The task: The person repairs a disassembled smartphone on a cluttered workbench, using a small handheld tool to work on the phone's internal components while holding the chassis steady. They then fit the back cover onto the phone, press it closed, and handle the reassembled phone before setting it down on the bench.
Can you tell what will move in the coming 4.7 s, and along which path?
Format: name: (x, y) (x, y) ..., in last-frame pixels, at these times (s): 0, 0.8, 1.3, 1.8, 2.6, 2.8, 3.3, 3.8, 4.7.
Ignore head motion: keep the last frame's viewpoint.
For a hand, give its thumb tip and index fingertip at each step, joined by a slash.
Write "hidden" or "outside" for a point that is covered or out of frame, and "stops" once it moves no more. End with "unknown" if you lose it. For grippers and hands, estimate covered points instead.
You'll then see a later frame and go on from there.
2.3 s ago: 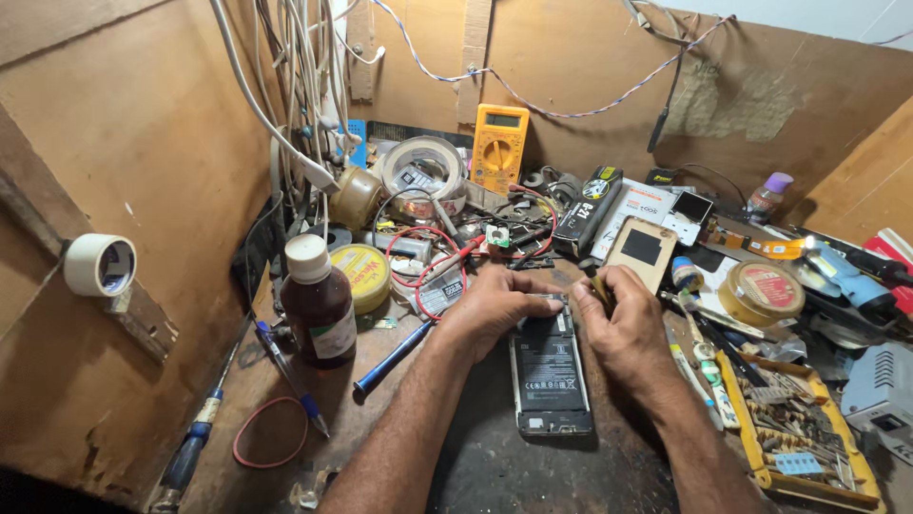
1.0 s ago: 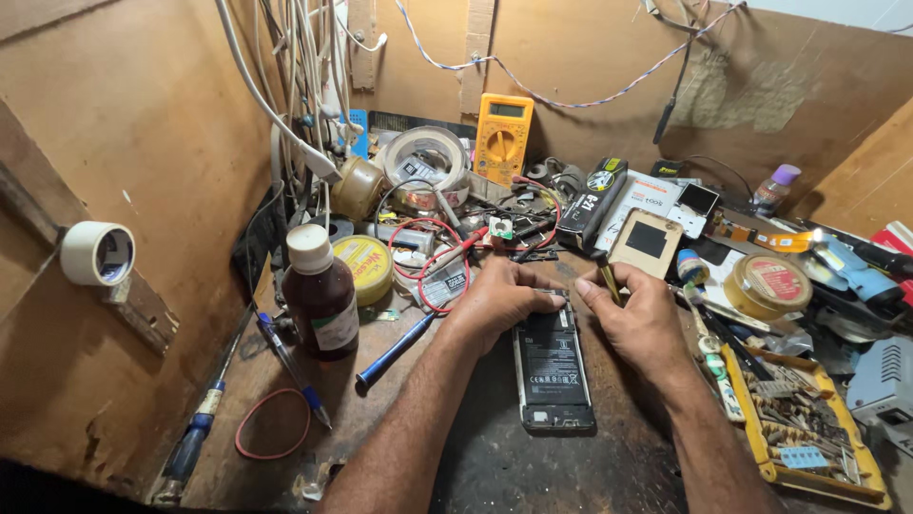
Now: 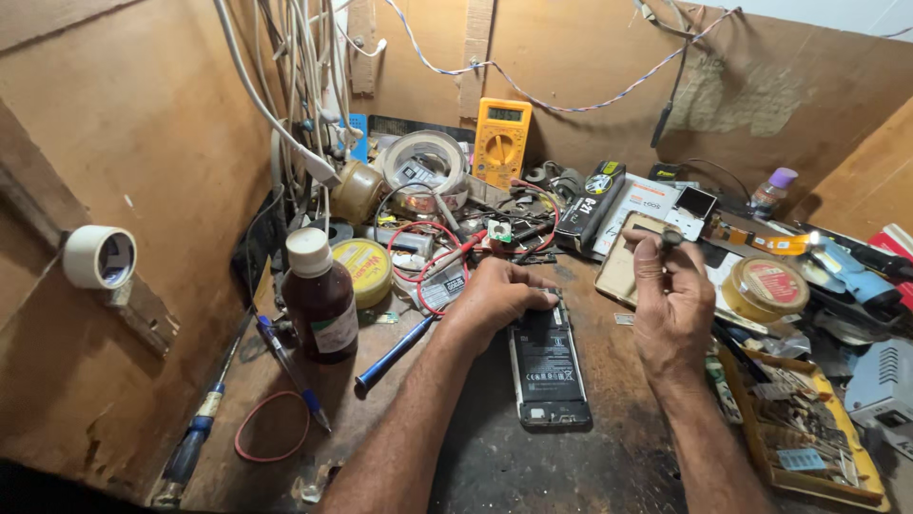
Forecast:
smartphone: (546, 363) (544, 362) (545, 362) (545, 362) (544, 347) (546, 346) (549, 337) (551, 345) (546, 347)
yellow-green precision screwdriver: (649, 237) (629, 264) (622, 266) (619, 267) (599, 240) (591, 245) (580, 253) (584, 242) (592, 251)
left hand: (550, 304)/(555, 293) (552, 306)/(560, 292) (552, 305)/(560, 291) (553, 305)/(561, 291) (548, 290)/(554, 277) (549, 287)/(553, 275) (553, 290)/(558, 272) (552, 294)/(558, 276) (551, 298)/(558, 281)
right hand: (643, 244)/(631, 240) (601, 268)/(656, 216) (596, 270)/(644, 218) (594, 271)/(641, 221) (584, 239)/(608, 215) (585, 242)/(606, 219) (580, 250)/(606, 235) (572, 260)/(586, 238) (584, 267)/(596, 246)

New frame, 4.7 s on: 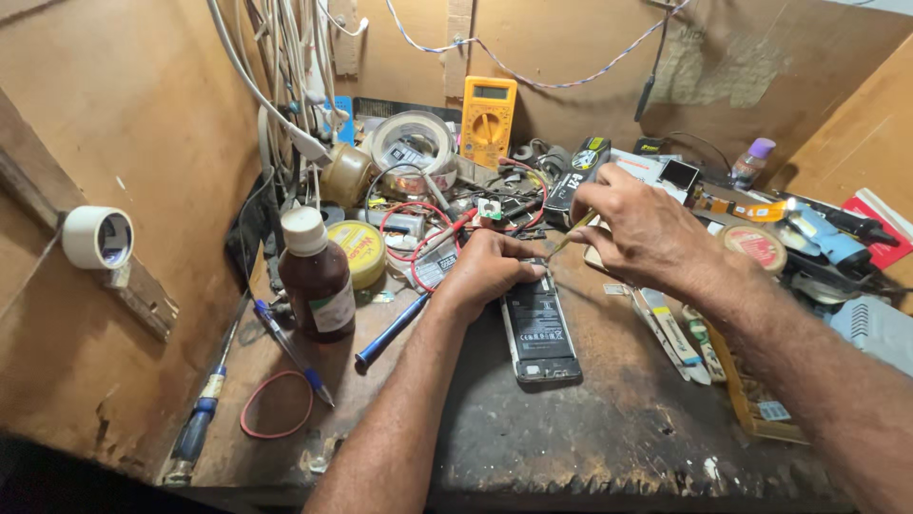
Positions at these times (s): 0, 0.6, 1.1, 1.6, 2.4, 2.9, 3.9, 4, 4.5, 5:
smartphone: (538, 323) (541, 330) (547, 337) (553, 332) (551, 331) (547, 332) (550, 298) (551, 297) (559, 278) (538, 272)
yellow-green precision screwdriver: (581, 226) (569, 247) (564, 259) (563, 258) (572, 250) (558, 260) (598, 317) (602, 319) (621, 325) (636, 331)
left hand: (541, 274)/(548, 257) (544, 277)/(549, 264) (550, 281)/(555, 268) (547, 279)/(551, 265) (547, 277)/(550, 263) (543, 277)/(540, 270) (539, 254)/(542, 220) (541, 254)/(544, 218) (557, 275)/(556, 251) (536, 264)/(537, 246)
right hand: (573, 241)/(584, 221) (582, 249)/(595, 242) (574, 254)/(591, 243) (573, 258)/(593, 249) (590, 255)/(571, 239) (563, 250)/(592, 233) (609, 315)/(619, 302) (592, 312)/(597, 303) (583, 291)/(576, 287) (640, 266)/(646, 288)

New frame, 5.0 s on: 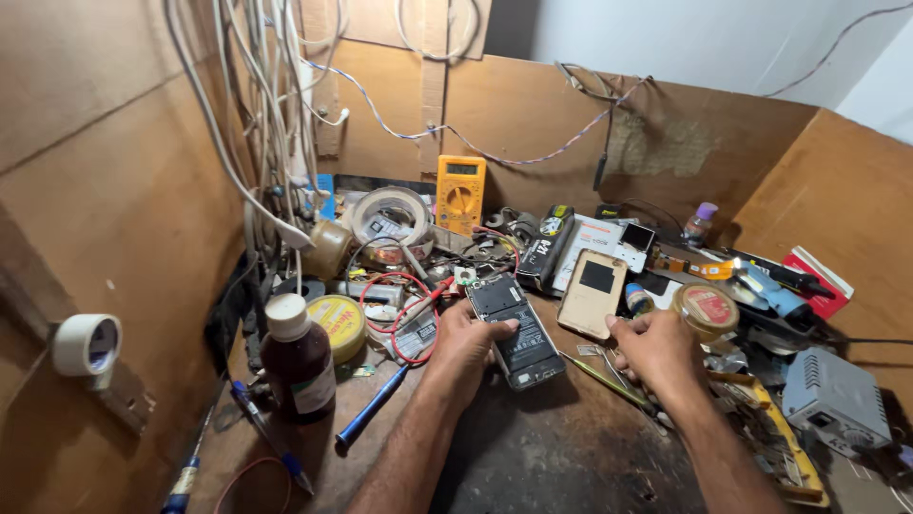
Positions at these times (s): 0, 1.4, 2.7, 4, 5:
smartphone: (515, 331) (514, 327) (514, 332) (505, 319) (513, 313)
gold phone back cover: (592, 293) (568, 328) (570, 326) (525, 314) (515, 309)
left hand: (513, 324)/(513, 306) (518, 299)/(531, 296) (521, 300)/(532, 297) (470, 269)/(521, 271) (507, 303)/(510, 282)
right hand: (612, 321)/(619, 342) (592, 337)/(593, 351) (624, 312)/(559, 317) (513, 347)/(537, 307) (574, 320)/(566, 322)

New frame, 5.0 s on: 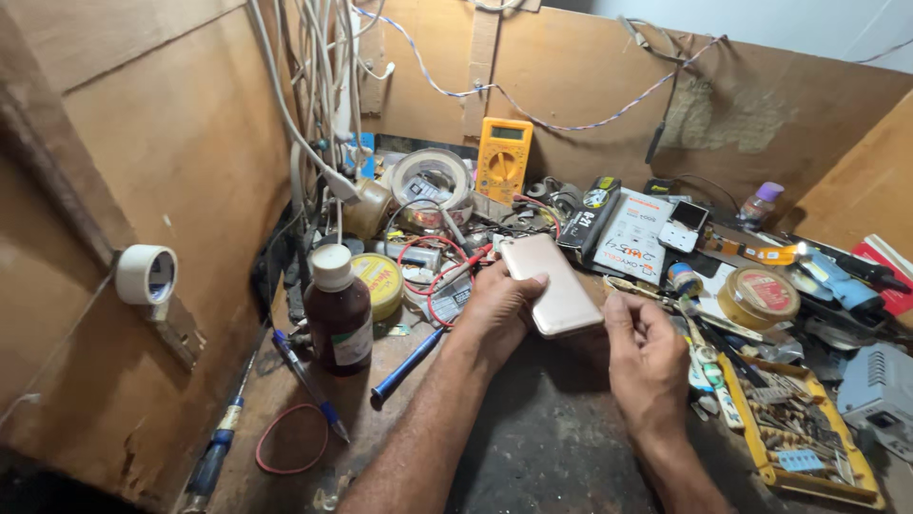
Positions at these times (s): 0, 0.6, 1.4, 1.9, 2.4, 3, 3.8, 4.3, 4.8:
smartphone: (548, 287) (547, 287) (544, 283) (555, 305) (542, 290) (544, 299) (533, 303) (535, 300) (514, 274)
gold phone back cover: (551, 283) (550, 283) (547, 281) (566, 297) (553, 284) (551, 292) (540, 295) (541, 293) (517, 267)
left hand: (543, 277)/(547, 256) (542, 280)/(539, 255) (546, 279)/(548, 252) (508, 241)/(524, 242) (508, 243)/(525, 250) (500, 246)/(512, 252) (483, 247)/(492, 240) (490, 244)/(503, 251) (497, 247)/(506, 253)
right hand: (613, 297)/(603, 300) (571, 319)/(558, 321) (589, 310)/(563, 320) (575, 317)/(583, 315) (554, 294)/(559, 293) (566, 316)/(567, 309) (571, 331)/(575, 325) (559, 322)/(559, 318) (517, 269)/(524, 277)

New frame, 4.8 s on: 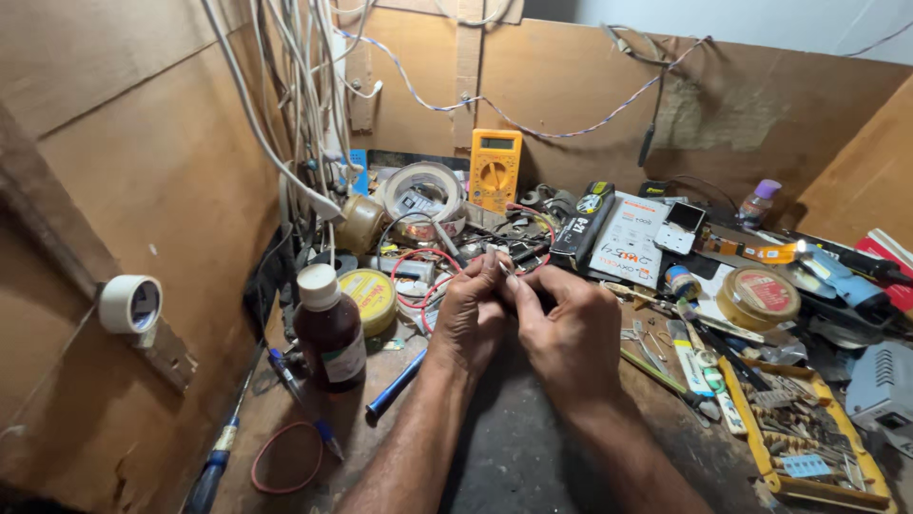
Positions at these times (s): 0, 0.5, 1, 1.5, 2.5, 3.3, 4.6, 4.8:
smartphone: (511, 283) (535, 298) (517, 289) (554, 317) (552, 315) (535, 312) (550, 326) (545, 326)
gold phone back cover: (514, 276) (540, 291) (550, 301) (561, 311) hidden (542, 301) (558, 315) (553, 315)
left hand: (493, 256)/(503, 262) (506, 259)/(519, 266) (502, 258)/(512, 266) (508, 259)/(524, 269) (518, 275)/(520, 251) (503, 254)/(514, 261) (502, 257)/(513, 262) (497, 258)/(510, 263)
right hand: (512, 279)/(519, 286) (549, 314)/(556, 299) (520, 279)/(533, 288) (584, 357)/(595, 338) (625, 367)/(632, 297) (550, 322)/(570, 342) (593, 358)/(601, 354) (588, 362)/(593, 359)

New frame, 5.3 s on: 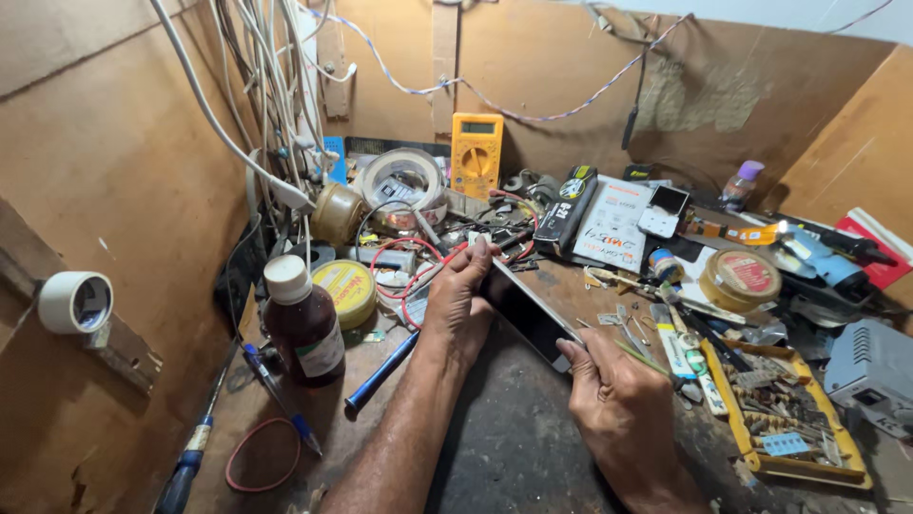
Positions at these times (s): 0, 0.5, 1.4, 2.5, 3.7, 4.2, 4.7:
smartphone: (531, 313) (533, 312) (535, 310) (550, 306) (546, 277) (541, 284) (540, 301)
gold phone back cover: (539, 301) (541, 301) (543, 296) (553, 292) (551, 264) (545, 266) (543, 278)
left hand: (477, 242)/(492, 249) (482, 244)/(495, 250) (482, 241)/(498, 246) (543, 297)/(543, 284) (553, 277)/(555, 258) (528, 281)/(529, 259) (524, 286)/(519, 258)
right hand: (567, 343)/(578, 343) (568, 342)/(587, 349) (569, 332)/(574, 320) (564, 300)/(569, 296) (554, 288)/(560, 282) (577, 286)/(573, 286) (579, 294)/(581, 284)

